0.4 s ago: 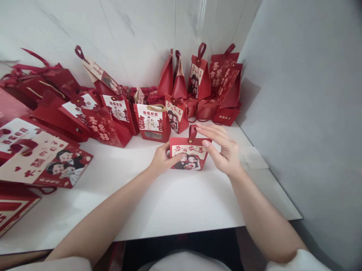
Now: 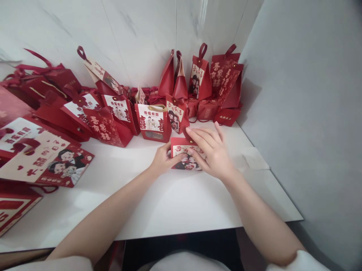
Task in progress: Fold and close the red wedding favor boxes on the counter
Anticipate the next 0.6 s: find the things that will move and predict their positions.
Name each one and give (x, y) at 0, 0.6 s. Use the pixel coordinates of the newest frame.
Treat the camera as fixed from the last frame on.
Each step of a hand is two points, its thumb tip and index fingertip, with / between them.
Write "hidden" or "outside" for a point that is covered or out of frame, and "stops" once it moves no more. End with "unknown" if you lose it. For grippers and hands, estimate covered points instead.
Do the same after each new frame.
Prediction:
red favor box with couple picture and dark red loop: (186, 154) (197, 153)
left hand: (186, 156)/(183, 146) (187, 174)/(187, 146)
right hand: (191, 149)/(188, 129) (199, 143)/(198, 125)

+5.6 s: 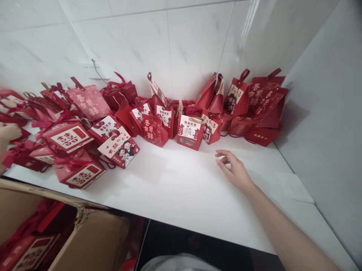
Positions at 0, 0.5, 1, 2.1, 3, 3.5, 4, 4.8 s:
red favor box with window and gold strap: (191, 132) (191, 132) (191, 132) (209, 141) (212, 142) (214, 144) stops
right hand: (218, 161)/(217, 153) (219, 160)/(218, 151) (217, 162)/(214, 154) (221, 148)/(218, 142) (223, 149)/(221, 143) (222, 151)/(224, 143) (223, 152)/(227, 142) (227, 151)/(227, 143)

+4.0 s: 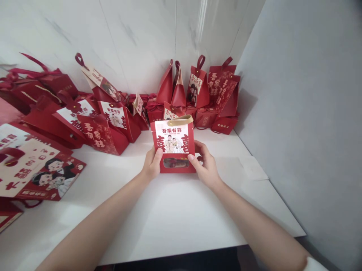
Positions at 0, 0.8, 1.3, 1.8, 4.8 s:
left hand: (160, 148)/(168, 143) (163, 154)/(167, 143) (167, 149)/(173, 143) (164, 163)/(167, 145) unknown
right hand: (188, 155)/(191, 141) (192, 153)/(192, 142) (196, 146)/(191, 145) (198, 154)/(194, 142) (196, 147)/(195, 142)

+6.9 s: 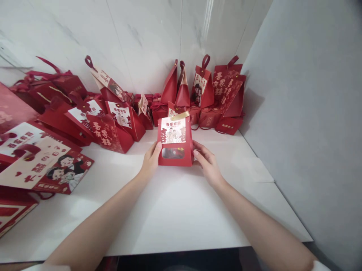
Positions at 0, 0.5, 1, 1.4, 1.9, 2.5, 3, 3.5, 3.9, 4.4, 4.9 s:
red favor box with window and gold strap: (175, 141) (173, 144) (173, 149) (177, 151) (176, 149) (183, 156) (192, 154) (174, 150) (184, 145) (184, 145) (177, 149)
left hand: (160, 142)/(166, 140) (169, 155)/(159, 133) (160, 151)/(182, 149) (167, 156)/(170, 138) (166, 154)/(171, 140) (178, 172)/(174, 140) (187, 182)/(181, 143) (153, 149)/(177, 146) (167, 149)/(175, 142) (167, 149)/(175, 143) (170, 152)/(168, 140)
right hand: (194, 150)/(191, 141) (192, 160)/(187, 147) (183, 170)/(182, 147) (183, 168)/(187, 145) (175, 177)/(169, 162) (191, 164)/(203, 139) (205, 153)/(197, 158) (190, 153)/(181, 146) (193, 150)/(193, 143) (193, 149)/(193, 143) (191, 153)/(190, 142)

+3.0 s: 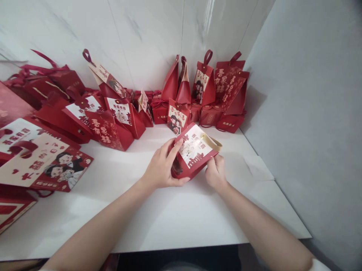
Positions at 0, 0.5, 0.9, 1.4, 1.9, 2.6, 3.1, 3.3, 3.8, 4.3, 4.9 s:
red favor box with window and gold strap: (193, 152) (175, 148) (184, 143) (184, 143) (177, 147) (177, 158) (183, 157) (187, 156) (185, 154) (184, 157) (174, 143)
left hand: (187, 180)/(181, 141) (154, 147)/(178, 144) (167, 146)/(175, 140) (168, 147)/(176, 141) (171, 150)/(169, 138) (181, 160)/(178, 145) (183, 160)/(178, 146) (183, 161)/(178, 145) (176, 157)/(162, 133) (175, 156)/(173, 139) (163, 138)/(168, 138)
right hand: (206, 151)/(198, 156) (191, 151)/(182, 144) (194, 148)/(193, 141) (194, 146)/(193, 141) (192, 151)/(190, 139) (189, 144)/(174, 132) (191, 140)/(189, 142) (204, 135)/(204, 137) (194, 150)/(188, 131) (195, 150)/(187, 137) (183, 159)/(185, 135)

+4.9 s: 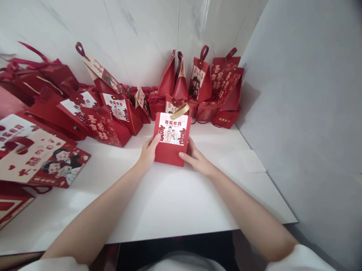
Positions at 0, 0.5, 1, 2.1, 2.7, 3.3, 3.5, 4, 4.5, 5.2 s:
red favor box with window and gold strap: (171, 139) (162, 134) (178, 139) (178, 136) (180, 149) (180, 148) (180, 148) (178, 147) (180, 147) (159, 153)
left hand: (160, 134)/(165, 134) (149, 133)/(161, 134) (165, 142)/(180, 145) (167, 142)/(171, 137) (166, 146)/(167, 133) (166, 145)/(168, 134) (166, 144)/(168, 134) (165, 143)/(167, 134) (174, 155)/(172, 138) (170, 140)/(166, 133)
right hand: (180, 153)/(182, 131) (187, 144)/(188, 129) (174, 158)/(198, 125) (214, 133)/(202, 139) (200, 145)/(202, 130) (202, 141)/(204, 139) (200, 141)/(204, 138) (195, 142)/(202, 130) (187, 146)/(186, 136) (180, 158)/(177, 165)

